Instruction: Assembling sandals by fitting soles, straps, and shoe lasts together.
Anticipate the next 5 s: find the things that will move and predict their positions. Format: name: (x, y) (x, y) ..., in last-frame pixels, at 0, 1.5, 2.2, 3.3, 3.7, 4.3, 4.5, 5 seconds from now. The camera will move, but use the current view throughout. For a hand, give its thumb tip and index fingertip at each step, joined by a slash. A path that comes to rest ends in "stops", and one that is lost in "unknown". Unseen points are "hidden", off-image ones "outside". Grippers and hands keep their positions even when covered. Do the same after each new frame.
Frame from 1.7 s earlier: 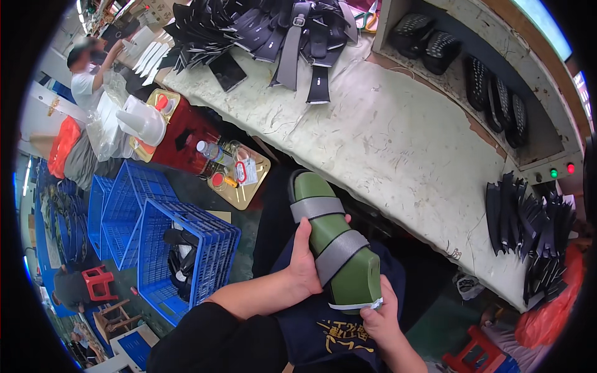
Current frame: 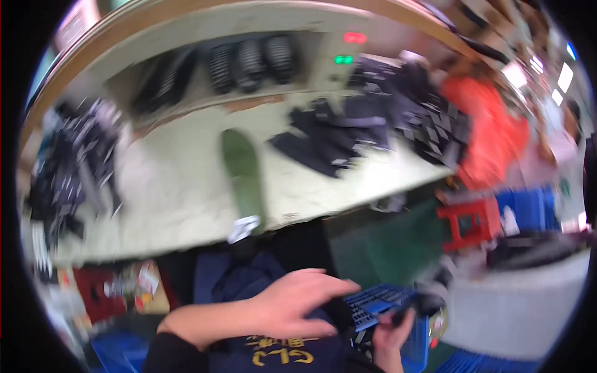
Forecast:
green shoe last: (243, 182) (243, 182) (243, 182) (242, 171) (196, 246) (184, 278) (185, 282) (192, 302)
black sole with dimpled underside: hidden (242, 71) (178, 264) (192, 252) (170, 247) (184, 251) (187, 256) (193, 277)
left hand: (332, 330)/(352, 286) (196, 272)/(200, 256) (191, 279)/(193, 265) (198, 266)/(188, 249) (186, 254)/(200, 240) (157, 277)/(177, 256) (156, 280)/(174, 257) (159, 295)/(182, 271)
right hand: (399, 309)/(395, 309) (255, 82)/(260, 80) (234, 83)/(252, 62) (251, 205)/(265, 172) (230, 288)/(216, 260) (240, 315)/(224, 301) (256, 323)/(247, 315) (257, 314)/(254, 303)

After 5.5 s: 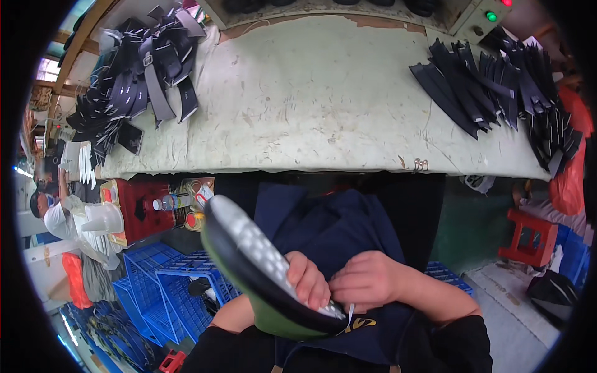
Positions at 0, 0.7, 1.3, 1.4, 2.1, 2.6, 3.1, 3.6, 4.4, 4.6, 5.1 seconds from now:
green shoe last: (271, 308) (241, 320) (281, 241) (289, 244) (307, 250) (324, 245) (284, 300) (269, 306) (232, 250) (231, 252) (235, 258)
black sole with dimpled underside: (266, 266) (259, 278) (294, 204) (302, 202) (316, 178) (335, 175) (267, 251) (271, 263) stops
plain gray strap: hidden hidden hidden (476, 89) (299, 236) (310, 231) (283, 297) (279, 314) (275, 315) (277, 317) (280, 316)
left hand: (254, 277)/(289, 280) (273, 294)/(280, 300) (244, 225)/(287, 211) (252, 229)/(297, 217) (291, 264)/(317, 217) (308, 254)/(325, 221) (237, 282)/(308, 267) (304, 272)/(302, 280) (313, 261)/(315, 268) (318, 266)/(327, 264) (320, 258)/(331, 253)
right hand: (340, 300)/(340, 290) (341, 305)/(360, 296) (475, 119)/(479, 110) (483, 113)/(487, 106) (354, 234)/(362, 237) (366, 237)/(368, 237) (307, 306)/(313, 294) (293, 323)/(300, 313) (285, 318)/(295, 313) (290, 317)/(301, 314) (296, 314)/(304, 308)

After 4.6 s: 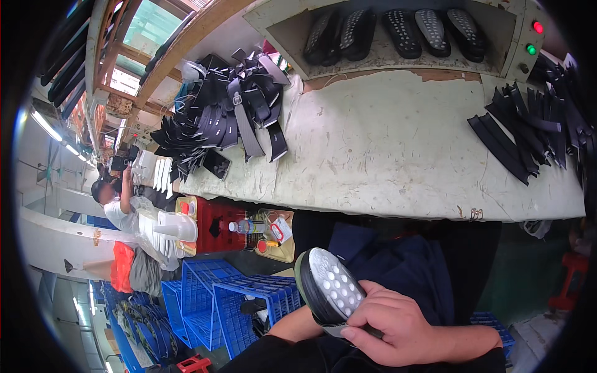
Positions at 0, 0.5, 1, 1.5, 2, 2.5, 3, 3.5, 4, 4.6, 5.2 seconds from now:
green shoe last: (299, 278) (302, 283) (317, 300) (305, 284) (332, 314) (334, 308) (382, 287) (430, 314) (423, 326) (414, 338) (392, 344)
black sole with dimpled underside: (332, 291) (334, 291) (340, 288) (336, 293) (352, 293) (358, 305) (402, 232) (433, 252) (426, 280) (425, 285) (416, 302)
plain gray strap: (334, 329) (337, 329) (341, 319) (339, 327) (340, 306) (338, 304) (374, 274) (428, 282) (434, 302) (431, 315) (418, 327)
left hand: (376, 300)/(384, 300) (379, 293)/(390, 290) (383, 289)/(391, 290) (383, 300)/(388, 305) (362, 298)/(368, 307) (360, 288)/(368, 303) (367, 271)/(399, 267) (432, 298)/(435, 298) (420, 307)/(399, 300) (423, 326)/(405, 323) (410, 327)/(393, 315)
right hand: (344, 331)/(354, 330) (350, 329)/(357, 326) (355, 315)/(363, 316) (348, 323)/(364, 321) (357, 284)/(376, 266) (322, 279)/(328, 236) (389, 249)/(395, 205) (431, 235)/(427, 213) (439, 245)/(446, 243) (437, 262)/(448, 256) (431, 304)/(439, 291)

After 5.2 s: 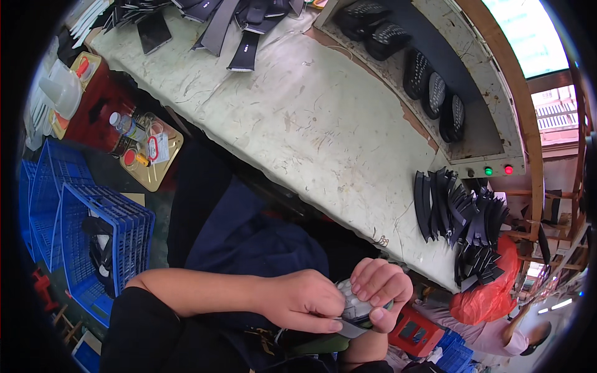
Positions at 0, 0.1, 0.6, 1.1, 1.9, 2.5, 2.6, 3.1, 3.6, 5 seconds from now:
green shoe last: (322, 344) (322, 345) (318, 355) (315, 350) (311, 341) (322, 312) (315, 293) (249, 229) (259, 233) (252, 258)
black sole with dimpled underside: (350, 306) (351, 308) (337, 324) (333, 324) (314, 304) (302, 294) (297, 282) (280, 226) (296, 206) (272, 246)
plain gray strap: (351, 329) (352, 332) (351, 347) (350, 347) (339, 323) (320, 277) (315, 252) (257, 198) (270, 206) (264, 234)
gray strap with buckle: (246, 48) (246, 48) (246, 48) (246, 48) (246, 48) (246, 48) (246, 48) (251, 50) (437, 223) (250, 285)
left hand: (340, 328)/(315, 313) (338, 330)/(315, 315) (337, 334)/(315, 319) (341, 341)/(357, 314) (325, 300)/(336, 252) (321, 317)/(327, 260) (315, 304)/(321, 267) (223, 231)/(264, 232) (238, 242)/(272, 231) (219, 252)/(288, 242)
right hand: (370, 311)/(375, 301) (369, 315)/(375, 305) (376, 336)/(383, 324) (372, 340)/(377, 327) (367, 314)/(371, 302) (331, 242)/(338, 242) (323, 211)/(337, 211) (256, 73)/(259, 50) (460, 186)/(461, 162) (281, 307)/(282, 306)

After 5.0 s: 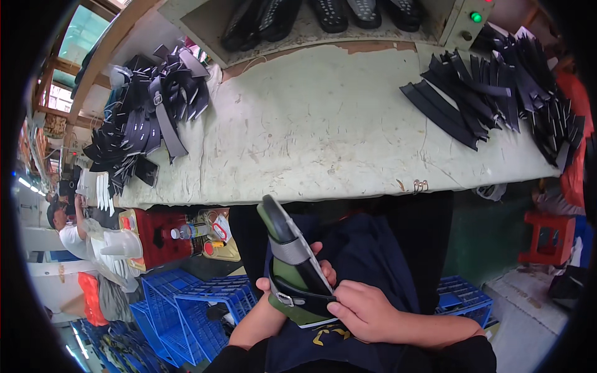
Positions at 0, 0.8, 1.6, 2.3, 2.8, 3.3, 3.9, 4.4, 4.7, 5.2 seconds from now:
green shoe last: (289, 275) (286, 298) (287, 305) (287, 296) (288, 300) (285, 315) (287, 300) (309, 273) (341, 263) (359, 289)
black sole with dimpled underside: (303, 256) (295, 262) (293, 266) (301, 268) (300, 270) (290, 278) (294, 267) (330, 252) (309, 227) (337, 269)
plain gray strap: (290, 251) (283, 271) (285, 282) (286, 268) (286, 273) (282, 292) (290, 278) (310, 244) (334, 240) (353, 265)
gray strap with buckle: (297, 298) (295, 315) (297, 321) (300, 314) (300, 317) (303, 329) (299, 319) (312, 298) (322, 306) (379, 333)
left hand: (258, 283)/(320, 245) (244, 294)/(321, 271) (251, 299)/(320, 278) (262, 293)/(328, 273) (246, 301)/(321, 278) (252, 315)/(316, 284) (286, 275)/(319, 256) (278, 286)/(328, 254) (302, 316)/(321, 253) (316, 277)/(353, 235)
right hand: (329, 308)/(337, 306) (326, 322)/(342, 322) (328, 321)/(339, 324) (340, 318)/(341, 320) (342, 326)/(345, 325) (349, 312)/(348, 288) (321, 316)/(301, 249) (338, 277)/(340, 217) (361, 282)/(363, 212) (378, 296)/(396, 259)

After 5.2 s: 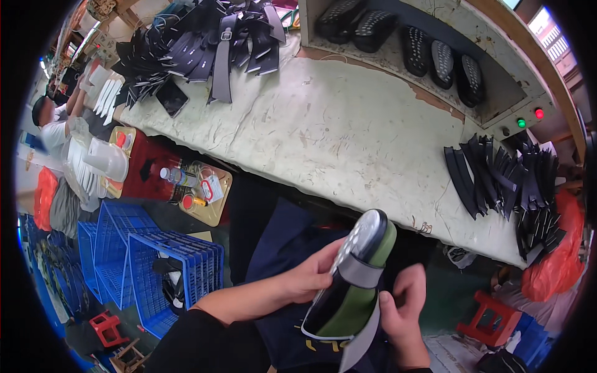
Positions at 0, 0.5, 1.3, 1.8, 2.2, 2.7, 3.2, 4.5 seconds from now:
green shoe last: (357, 294) (368, 276) hidden hidden hidden hidden hidden (355, 265)
black sole with dimpled underside: (343, 270) (343, 263) (343, 269) (345, 268) (339, 260) (341, 264) (346, 263) (331, 256)
plain gray strap: (359, 271) (371, 253) (372, 259) (375, 252) (363, 241) (367, 242) (372, 246) (355, 236)
gray strap with buckle: (366, 336) (345, 307) (343, 315) (346, 308) (332, 301) (335, 304) hidden (334, 293)
left hand: (332, 272)/(362, 247) (346, 293)/(348, 244) (348, 293)/(343, 250) (353, 290)/(342, 250) (348, 281)/(337, 245) (348, 280)/(339, 245) (332, 261)/(340, 252) (322, 253)/(320, 235)
right hand: (372, 304)/(393, 278) (335, 314)/(360, 313) (339, 331)/(352, 332) (339, 324)/(351, 327) (328, 309)/(346, 314) (335, 313)/(346, 318) (330, 308)/(347, 318) (323, 313)/(365, 255)

